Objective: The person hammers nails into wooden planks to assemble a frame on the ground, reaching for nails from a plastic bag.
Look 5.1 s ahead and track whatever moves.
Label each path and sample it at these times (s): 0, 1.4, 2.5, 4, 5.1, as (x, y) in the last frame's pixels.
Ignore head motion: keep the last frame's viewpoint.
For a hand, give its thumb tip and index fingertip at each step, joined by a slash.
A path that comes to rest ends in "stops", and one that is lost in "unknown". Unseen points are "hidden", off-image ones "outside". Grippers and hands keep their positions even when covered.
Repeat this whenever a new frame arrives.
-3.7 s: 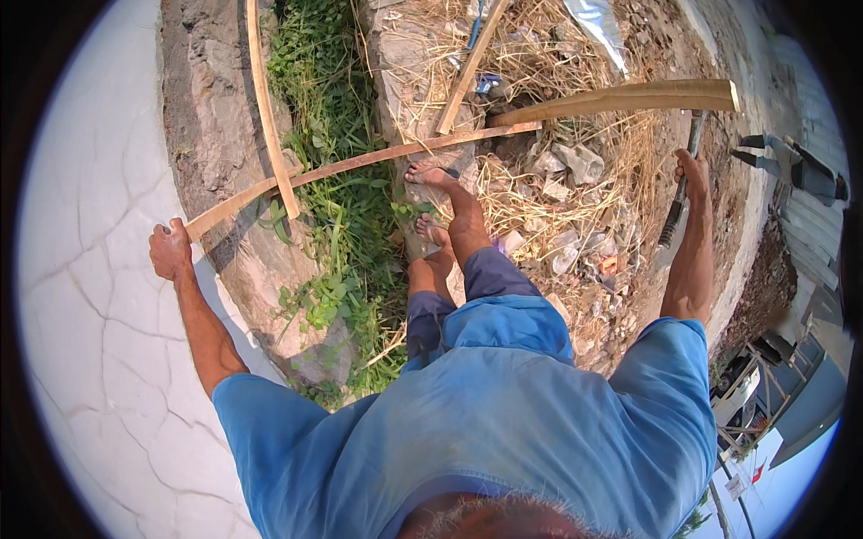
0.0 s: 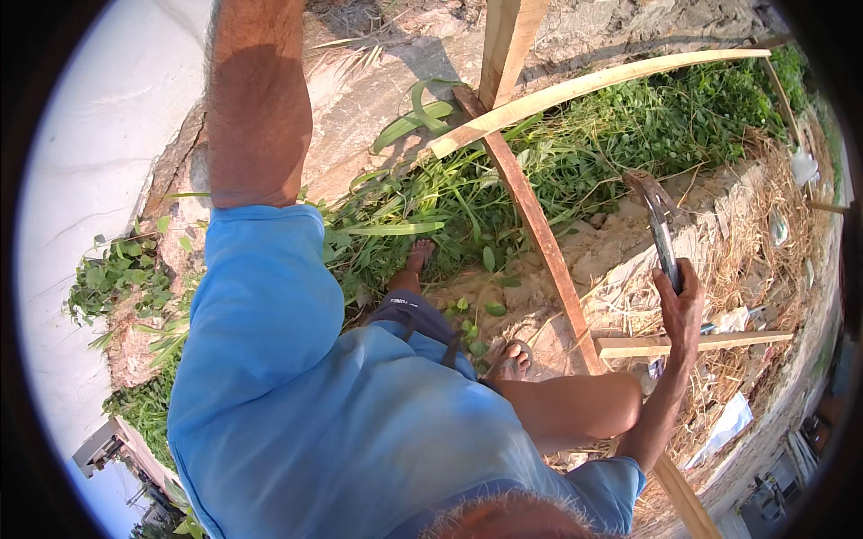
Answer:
claw hammer: (663, 240) (576, 284) (505, 216) (627, 86) (644, 56)
long pale wooden plank: (600, 78) (571, 159) (629, 149) stops
metal nail: hidden hidden hidden (563, 52) (575, 29)
left hand: outside (462, 245)/(463, 233) (352, 160)/(363, 163) (564, 48)/(552, 51) (574, 21)/(567, 29)
right hand: (659, 271)/(668, 276) (559, 312)/(579, 318) (496, 227)/(504, 243) (626, 86)/(621, 93) (647, 54)/(642, 58)

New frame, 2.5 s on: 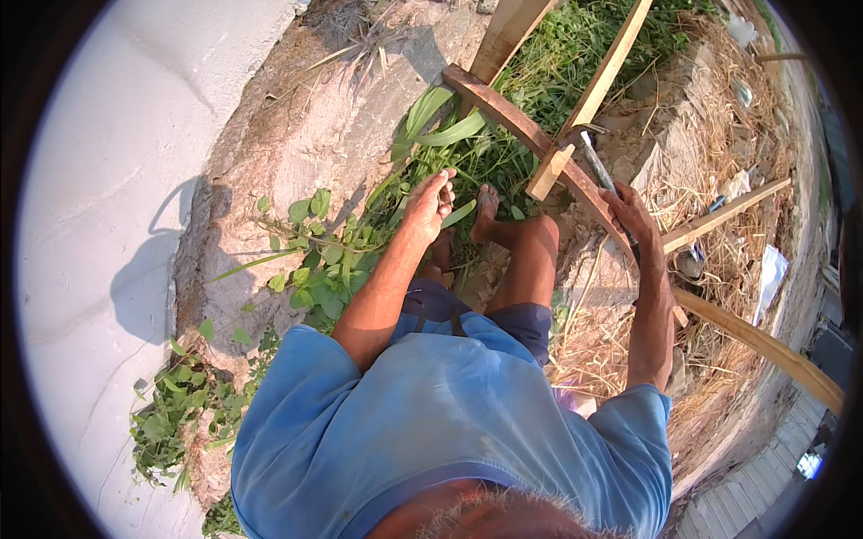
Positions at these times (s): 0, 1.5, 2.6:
claw hammer: (603, 178) (625, 34) (625, 3)
metal nail: hidden (549, 14) outside
left hand: (442, 173)/(452, 173) (551, 10)/(540, 16) outside
right hand: (602, 190)/(608, 201) (629, 37)/(623, 42) (629, 3)/(621, 5)

